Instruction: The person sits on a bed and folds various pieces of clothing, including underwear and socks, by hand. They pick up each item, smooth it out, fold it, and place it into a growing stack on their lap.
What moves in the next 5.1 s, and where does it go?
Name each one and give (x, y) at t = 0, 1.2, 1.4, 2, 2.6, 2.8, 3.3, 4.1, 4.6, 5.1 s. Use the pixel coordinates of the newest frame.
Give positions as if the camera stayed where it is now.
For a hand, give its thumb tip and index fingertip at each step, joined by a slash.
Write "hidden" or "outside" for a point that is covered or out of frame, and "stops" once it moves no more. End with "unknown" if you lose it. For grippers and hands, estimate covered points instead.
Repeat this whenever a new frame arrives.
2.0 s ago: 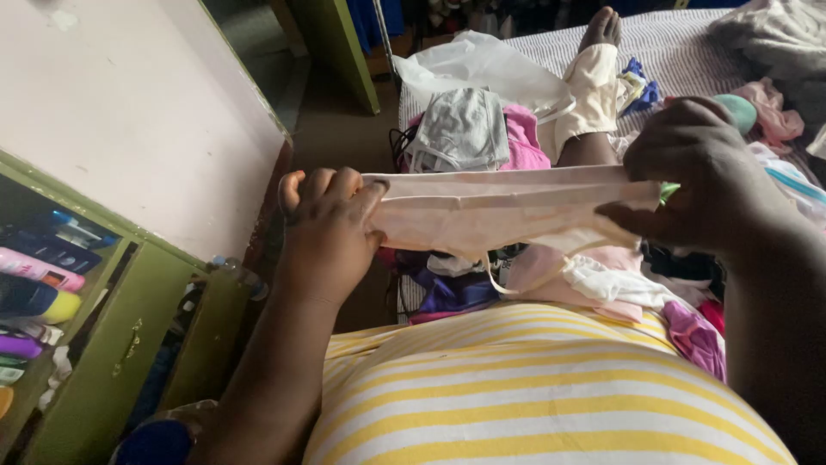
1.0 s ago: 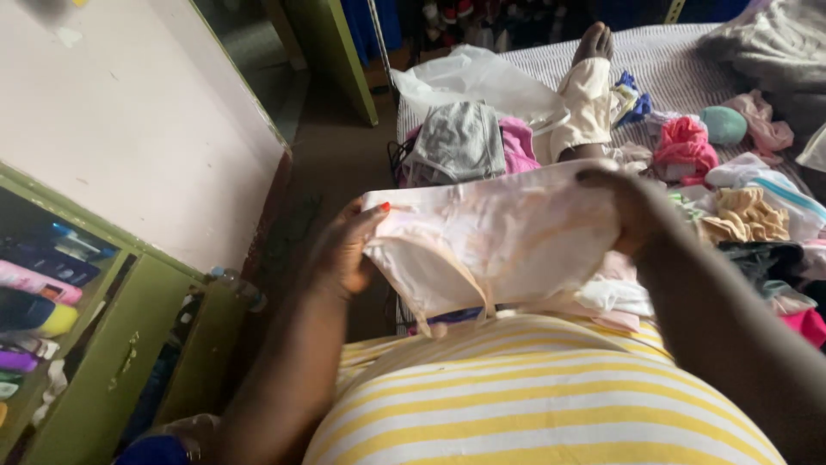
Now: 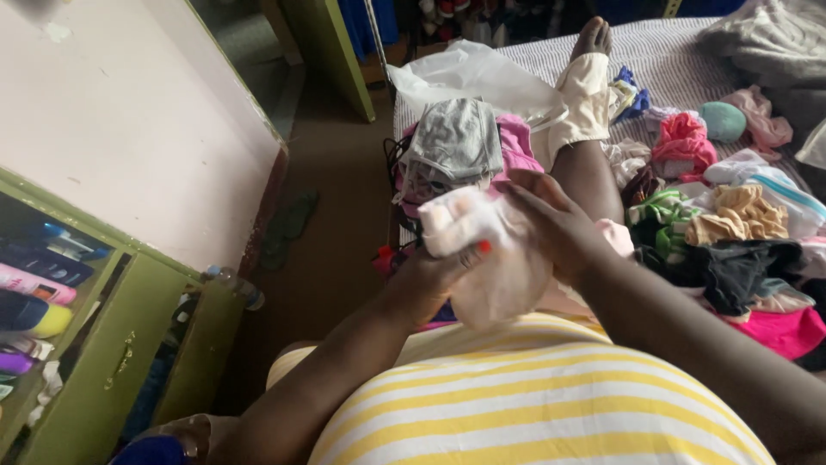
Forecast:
pale peach-patterned bra: (490, 256) (516, 288) (505, 261) (459, 53) (464, 121) (475, 129) (471, 156) (459, 142) stops
white garment with blue stripe: (770, 185) (770, 185) (770, 185) (770, 185) (770, 185) (770, 185) (770, 185) (770, 185) (733, 195) (656, 226)
crumpled tan garment: (740, 216) (740, 216) (740, 216) (740, 216) (740, 216) (740, 216) (740, 216) (740, 216) (721, 250) (706, 244)
left hand: (508, 242)/(494, 226) (507, 262)/(503, 241) (489, 237)/(480, 233) (450, 27)/(429, 27) (428, 108)/(408, 65) (459, 122)/(465, 106) (452, 135)/(459, 113) (453, 197)/(454, 166) (474, 203)/(473, 176) (471, 222)/(475, 193)
right hand: (506, 185)/(508, 178) (510, 262)/(494, 254) (520, 251)/(501, 250) (533, 233)/(503, 235) (481, 186)/(484, 136) (464, 154)/(464, 122) (480, 185)/(489, 142) (580, 164)/(577, 130) (708, 224)/(741, 225) (630, 258)/(646, 225)

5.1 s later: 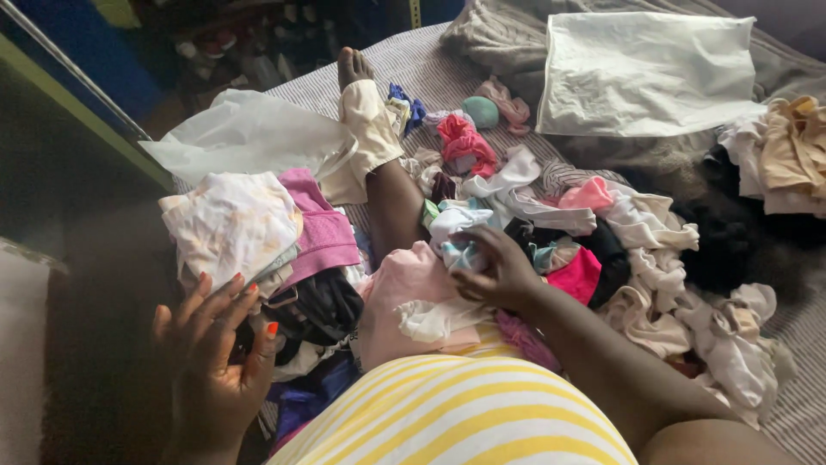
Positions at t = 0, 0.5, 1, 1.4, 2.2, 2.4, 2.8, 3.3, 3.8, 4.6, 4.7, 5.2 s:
white bra with ribbed band: hidden hidden hidden hidden (324, 366) (305, 361) (299, 371) (307, 384) (306, 312) (303, 345) (283, 380) (263, 430)
white garment with blue stripe: (462, 232) (480, 188) (480, 188) hidden hidden hidden hidden hidden hidden hidden hidden hidden
crumpled tan garment: (502, 237) (485, 242) stops
white sock with gray markings: (523, 200) (522, 170) (604, 160) (485, 189) (366, 342) stops
left hand: (268, 330)/(257, 296) (259, 344)/(246, 313) (267, 336)/(258, 306) (269, 340)/(260, 310) (325, 373)/(320, 354) (228, 363)/(221, 359) (177, 385)/(194, 378) (130, 433)/(159, 415) (179, 427)/(186, 406) (209, 382)/(221, 409) (245, 359)/(262, 371) (239, 404)/(259, 382)
right hand: (453, 273)/(453, 236) (517, 203)/(524, 204) (615, 163)/(599, 141) (467, 235)/(485, 219) (334, 362)/(334, 351) (355, 334)/(360, 337) (362, 329)/(353, 307) (416, 299)/(424, 297) (396, 286)/(390, 268) (354, 265)/(356, 254) (322, 324)/(327, 308) (304, 392)/(280, 353)

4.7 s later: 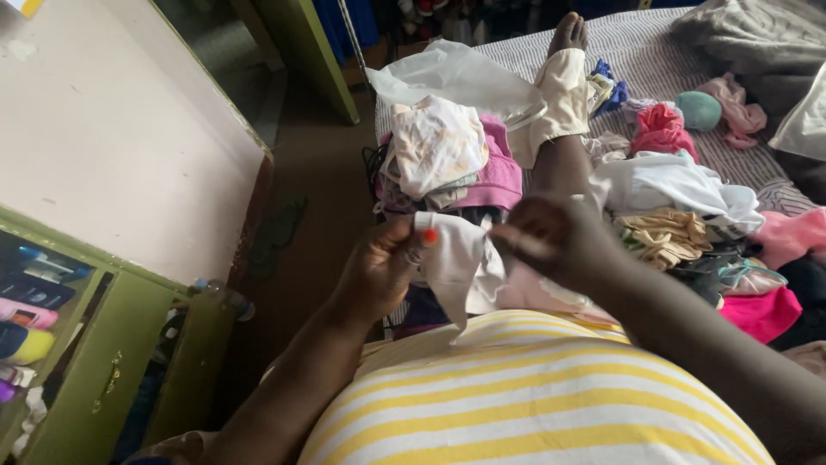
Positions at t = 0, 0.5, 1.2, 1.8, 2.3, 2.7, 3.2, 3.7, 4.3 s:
white bra with ribbed band: (458, 265) (439, 289) (464, 226) (481, 230) (477, 229) (474, 231) (495, 234) (486, 291) (474, 276)
left hand: (448, 231)/(450, 248) (435, 259)/(450, 253) (376, 235)/(327, 249) (434, 222)/(418, 197) (453, 228)/(403, 187) (445, 221)/(443, 217) (461, 238)/(452, 226) (462, 259)/(471, 257) (469, 237)/(460, 239)
right hand: (499, 236)/(505, 226) (478, 275)/(467, 241) (558, 215)/(554, 157) (514, 204)/(516, 182) (511, 211)/(500, 179) (496, 228)/(491, 200) (529, 211)/(524, 183) (489, 256)/(486, 237) (481, 245)/(479, 240)

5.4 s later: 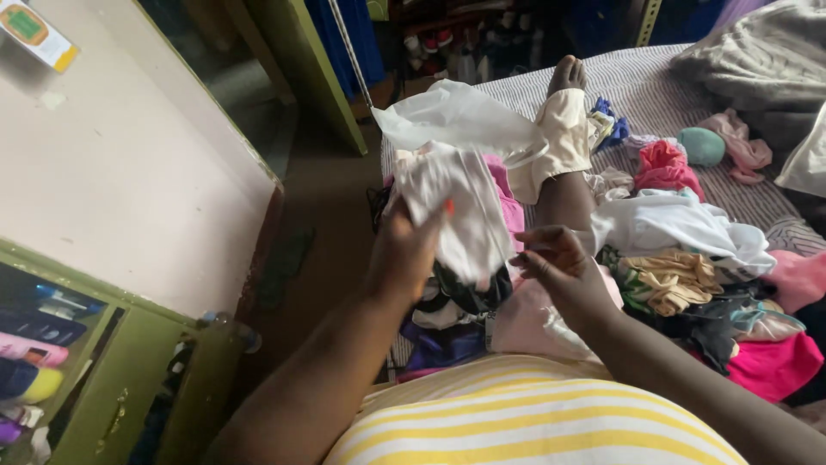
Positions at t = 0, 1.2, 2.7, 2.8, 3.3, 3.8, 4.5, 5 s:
white bra with ribbed band: (458, 213) (435, 187) stops
white garment with blue stripe: hidden hidden (653, 252) (655, 252) (682, 239) (689, 223) (689, 223) hidden
crumpled tan garment: (671, 279) (671, 279) hidden hidden hidden (737, 278) (775, 202) hidden
white sock with gray markings: (675, 227) (675, 227) (676, 233) (681, 233) (701, 236) (698, 253) (753, 235) (753, 235)
bunch of green-striped and black clothes: (658, 316) (658, 316) (658, 316) (658, 316) (658, 316) (658, 316) (657, 280) (715, 192)
left hand: (460, 198)/(439, 187) (459, 195)/(448, 164) (456, 262)/(450, 221) (457, 265)/(450, 223) (444, 276)/(435, 235) (440, 279)/(430, 241) (444, 280)/(436, 240) (438, 284)/(429, 245)
right hand: (519, 253)/(523, 234) (468, 269)/(474, 223) (627, 299)/(625, 296) (628, 298)/(627, 297) (630, 300)/(643, 282) (774, 263)/(773, 257) (659, 331)/(674, 284) (756, 199)/(768, 188)

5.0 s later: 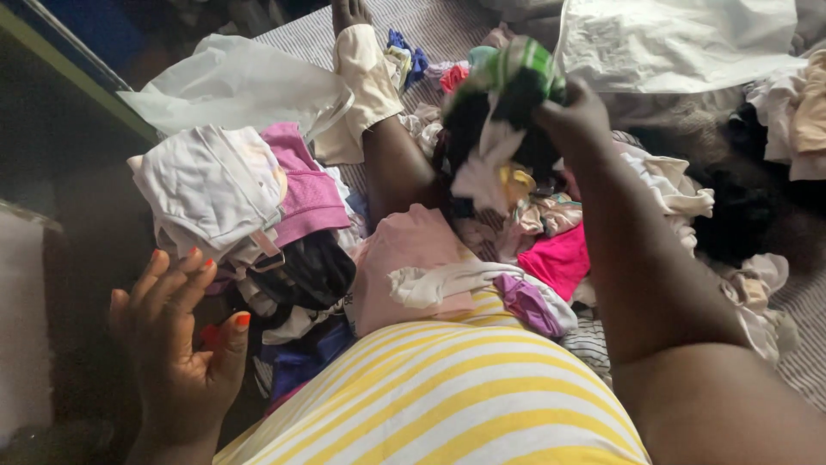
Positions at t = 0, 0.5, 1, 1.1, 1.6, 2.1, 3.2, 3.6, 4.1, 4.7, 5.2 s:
bunch of green-striped and black clothes: (503, 110) (475, 112) (455, 119) stops
pink panties with teal trim: (549, 216) (549, 216) (549, 216) (549, 216) hidden hidden (514, 198) (343, 268) (211, 434) outside outside
pale yellow underwear: (516, 183) (516, 183) (516, 183) (516, 183) (483, 197) (458, 207) hidden hidden (457, 215) stops
left hand: (240, 321)/(211, 276) (243, 316)/(215, 273) (247, 317)/(220, 272) (245, 317)/(217, 274) (253, 321)/(227, 276) (252, 321)/(226, 275) (254, 326)/(226, 280) (363, 322)/(335, 272) (290, 327)/(282, 315) outside/(98, 448) outside/(152, 459)
right hand: (537, 107)/(543, 94) (517, 103)/(526, 97) (467, 241)/(460, 227) (478, 222)/(473, 211) (515, 234)/(505, 205) (448, 229)/(447, 224) (542, 184)/(545, 180) (402, 217)/(387, 197) (297, 332)/(268, 265) (376, 298)/(370, 295) (407, 282)/(396, 281)

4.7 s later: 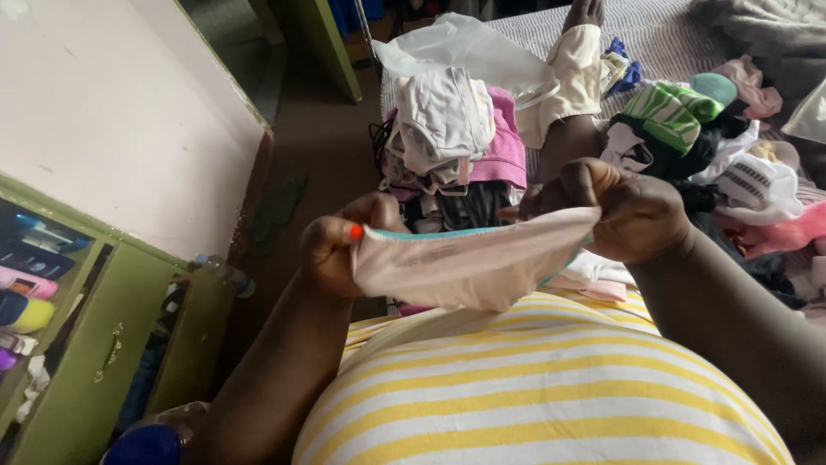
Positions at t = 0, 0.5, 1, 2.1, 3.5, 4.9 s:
pink panties with teal trim: (475, 262) (493, 279) (509, 234) (490, 210) (593, 218) hidden
pale yellow underwear: (639, 218) (639, 218) (639, 218) (639, 218) (674, 204) (526, 228)
left hand: (354, 234)/(372, 240) (394, 261)/(399, 262) (429, 237)/(407, 237) (479, 200)/(455, 183) (543, 254)/(550, 238) (466, 201)/(461, 185)
right hand: (616, 210)/(598, 214) (607, 231)/(595, 229) (587, 208)/(581, 213) (530, 219)/(538, 212) (666, 209)/(663, 203) (559, 209)/(552, 196)

